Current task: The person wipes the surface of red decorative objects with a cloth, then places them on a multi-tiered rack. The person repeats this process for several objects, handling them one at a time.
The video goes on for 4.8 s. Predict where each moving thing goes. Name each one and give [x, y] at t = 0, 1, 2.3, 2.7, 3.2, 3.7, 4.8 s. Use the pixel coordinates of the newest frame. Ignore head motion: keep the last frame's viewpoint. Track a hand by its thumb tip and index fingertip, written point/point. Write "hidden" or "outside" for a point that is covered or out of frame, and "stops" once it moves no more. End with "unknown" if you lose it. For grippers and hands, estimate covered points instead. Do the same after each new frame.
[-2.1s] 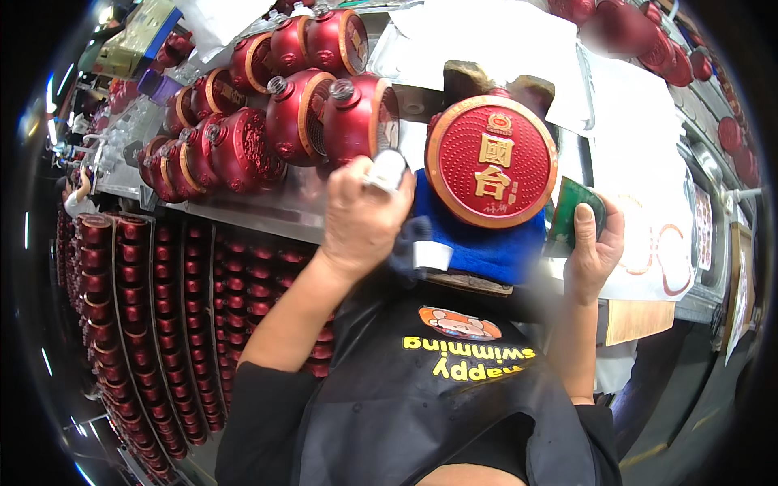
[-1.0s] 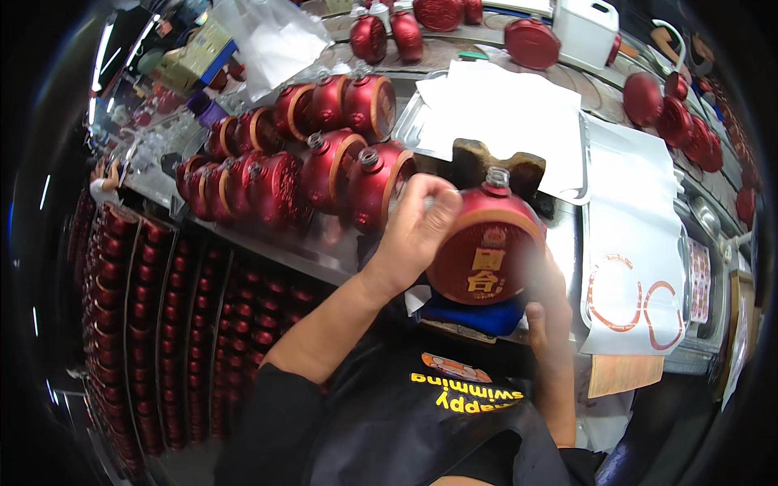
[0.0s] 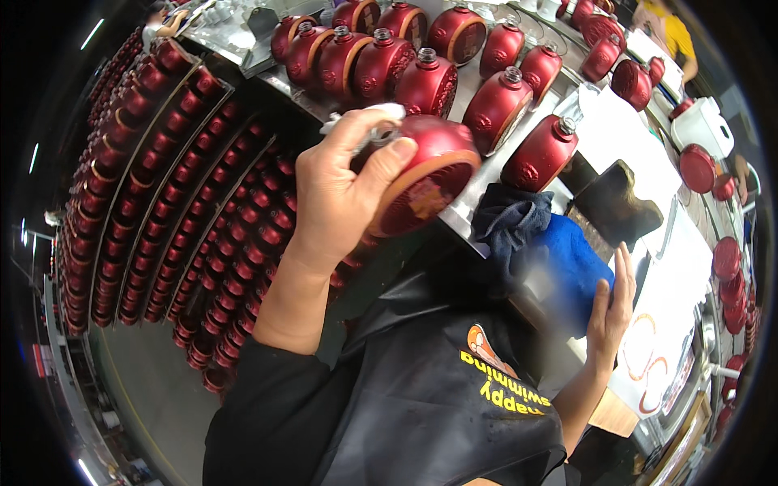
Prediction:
round red bottle with gold ring: [413, 174] [455, 165] [376, 59] stops
small white rag: [346, 119] [438, 85] [448, 171] [446, 195] [493, 140] [529, 82] [535, 64]
green plastic scraper: [614, 302] [608, 262] [495, 173] stops
blank white paper sheet: [622, 146] [622, 146] [622, 146] [622, 146] [586, 127] [560, 110] [558, 128]
left hand: [410, 140]/[398, 112] [466, 132]/[478, 107] [416, 213]/[437, 192] [423, 231]/[436, 210] [492, 183]/[500, 170] [541, 114]/[541, 107] [552, 91]/[550, 84]
right hand: [605, 278]/[618, 252] [604, 292]/[626, 276] [617, 398]/[621, 388] [623, 178]/[636, 163] [597, 162]/[596, 160] [594, 190]/[596, 180] [621, 177]/[621, 171]

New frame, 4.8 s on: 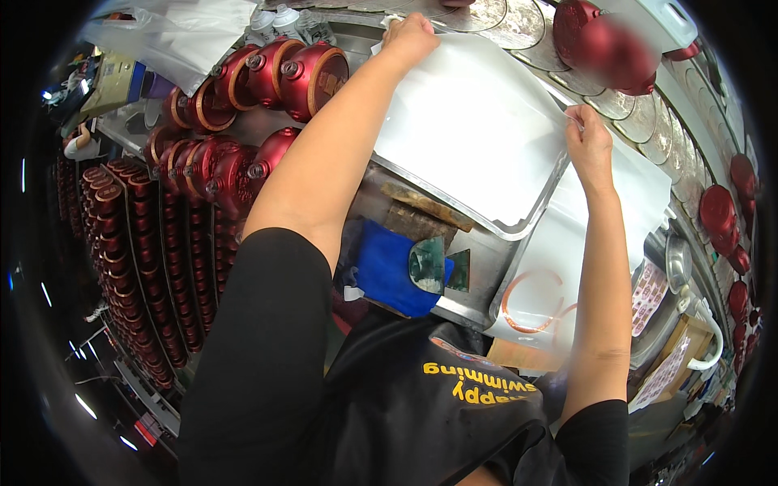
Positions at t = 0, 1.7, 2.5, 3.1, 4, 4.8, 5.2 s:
small white rag: [390, 23] [413, 54] hidden hidden hidden [411, 86] [401, 102]
blank white paper sheet: [468, 125] [498, 186] [605, 216] hidden hidden hidden hidden
white paper with gold strips: hidden [462, 85] [455, 85] [458, 91] [486, 142] [477, 124] [477, 123]
left hand: [434, 41]/[425, 29] [408, 80]/[435, 68] [445, 129]/[441, 108] [458, 131]/[459, 120] [514, 220]/[521, 202] [428, 133]/[438, 107] [419, 147]/[432, 113]
right hand: [574, 123]/[573, 114] [582, 202]/[574, 181] [725, 233]/[723, 198] unknown

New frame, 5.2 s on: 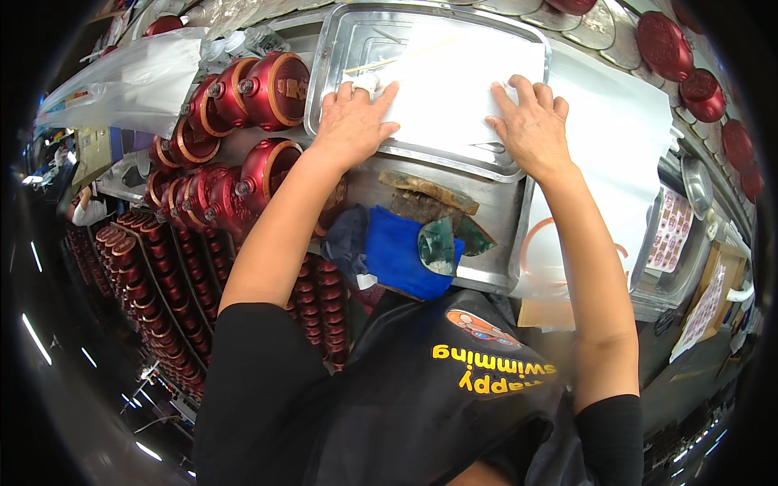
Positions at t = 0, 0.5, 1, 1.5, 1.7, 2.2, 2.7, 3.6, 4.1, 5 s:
small white rag: [363, 84] [358, 82] [355, 81] hidden hidden hidden hidden [588, 225] [611, 273] [591, 306]
pink and gold decal sheet: [670, 230] [670, 230] [670, 230] [670, 230] [670, 230] [670, 230] [670, 230] [649, 211] [642, 203] [657, 223]
left hand: [394, 123]/[398, 86] [388, 121]/[378, 80] [389, 118]/[384, 81] [458, 118]/[467, 85] [457, 119]/[466, 86] [452, 121]/[466, 86] [445, 121]/[461, 86] [582, 261]/[594, 231] [601, 305]/[612, 280] [580, 333]/[597, 311]
right hand: [497, 116]/[500, 87] [501, 116]/[511, 89] [523, 84]/[512, 68] [520, 88]/[512, 81] [521, 84]/[513, 82] [514, 119]/[501, 100] [514, 119]/[516, 98] [658, 250]/[650, 249] [647, 233]/[645, 226] [657, 254]/[654, 245]

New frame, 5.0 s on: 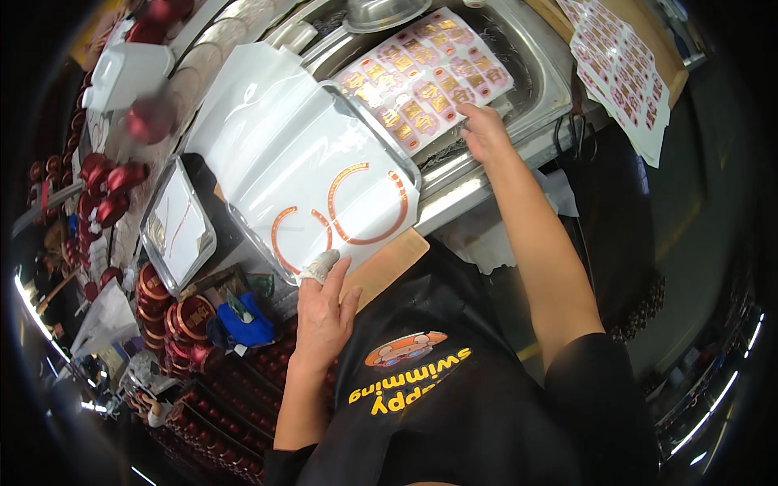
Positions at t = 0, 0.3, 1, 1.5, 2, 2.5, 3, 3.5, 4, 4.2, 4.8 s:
round red bottle with gold ring: hidden hidden hidden hidden hidden hidden [179, 352] [179, 352] [178, 354] [180, 358] [212, 412]
dark navy cloth: [216, 330] [216, 330] [216, 330] [216, 330] [216, 330] [216, 330] [216, 330] [216, 330] [226, 338] [247, 339] [206, 420]
small white rag: [321, 265] [347, 283] [421, 403] hidden hidden hidden [334, 435] [186, 401] [167, 367] [175, 383] [203, 431]
left hand: [355, 290]/[345, 259] [378, 310]/[369, 286] [427, 394]/[433, 392] [494, 393]/[497, 391] [442, 426]/[446, 422] [417, 415]/[420, 413] [335, 432]/[337, 428] [186, 394]/[182, 389] [171, 360]/[166, 361] [171, 367]/[166, 367] [210, 436]/[207, 432]
right hand: [455, 102]/[456, 96] [477, 120]/[480, 104] [530, 118]/[531, 111] [443, 245]/[447, 233] [460, 319]/[462, 311] [422, 311]/[417, 303] [364, 326]/[366, 319] [251, 319]/[233, 310] [253, 325]/[248, 316] [268, 329]/[264, 304] [213, 414]/[211, 396]

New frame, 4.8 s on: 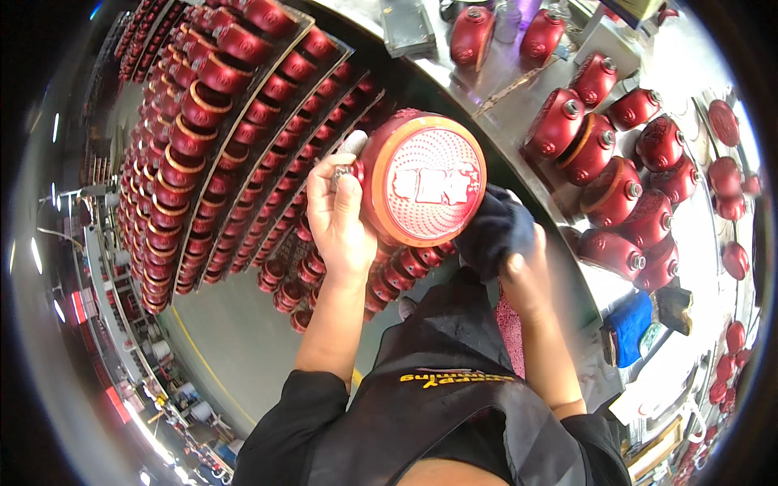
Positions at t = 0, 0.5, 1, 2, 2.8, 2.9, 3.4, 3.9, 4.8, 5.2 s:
round red bottle with gold ring: [421, 179] [365, 240] [345, 258] [324, 336] [265, 377] [276, 378] [310, 360] [327, 333] [310, 313] [310, 313]
dark navy cloth: [496, 231] [413, 230] [383, 260] [333, 336] [231, 354] [243, 356] [348, 352] [387, 345] [395, 347] [389, 347]
small white rag: [353, 143] [289, 239] [274, 263] [280, 357] [238, 392] [245, 390] [298, 374] [317, 342] [300, 323] [299, 322]
left hand: [344, 177]/[349, 156] [306, 275]/[297, 249] [290, 289]/[283, 271] [297, 359]/[289, 358] [252, 394]/[245, 392] [259, 393]/[252, 391] [308, 370]/[303, 371] [325, 340]/[323, 340] [308, 320]/[306, 320] [306, 319]/[304, 318]
right hand: [512, 256]/[506, 214] [411, 223]/[422, 201] [378, 254]/[382, 223] [342, 323]/[343, 313] [242, 356]/[243, 347] [255, 357]/[258, 349] [357, 343]/[365, 337] [390, 333]/[405, 326] [402, 336]/[419, 332] [400, 339]/[416, 337]

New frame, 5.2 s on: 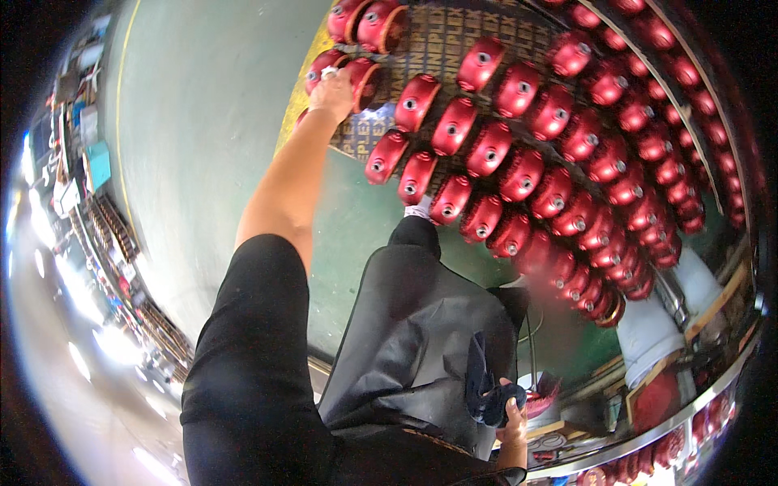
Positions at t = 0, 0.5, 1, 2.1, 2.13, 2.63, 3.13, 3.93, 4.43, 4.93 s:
round red bottle with gold ring: hidden hidden [720, 406] [672, 473] [670, 475] [640, 480] [549, 458] [498, 454] [519, 459] [374, 348]
dark navy cloth: [491, 391] [517, 423] [559, 465] [648, 470] [648, 472] [635, 461] [595, 438] [572, 430] [580, 446] [506, 379]
small white rag: [328, 73] [673, 263] hidden hidden hidden hidden outside outside outside [282, 356]
left hand: [346, 84]/[343, 76] [664, 288]/[668, 282] unknown
right hand: [513, 399]/[503, 382] [537, 430]/[522, 416] [562, 475]/[559, 456] [654, 476]/[669, 447] [655, 475]/[670, 449] [644, 470]/[669, 419] [591, 458]/[612, 381] [575, 449]/[573, 369] [576, 470]/[599, 387] [546, 409]/[541, 364]

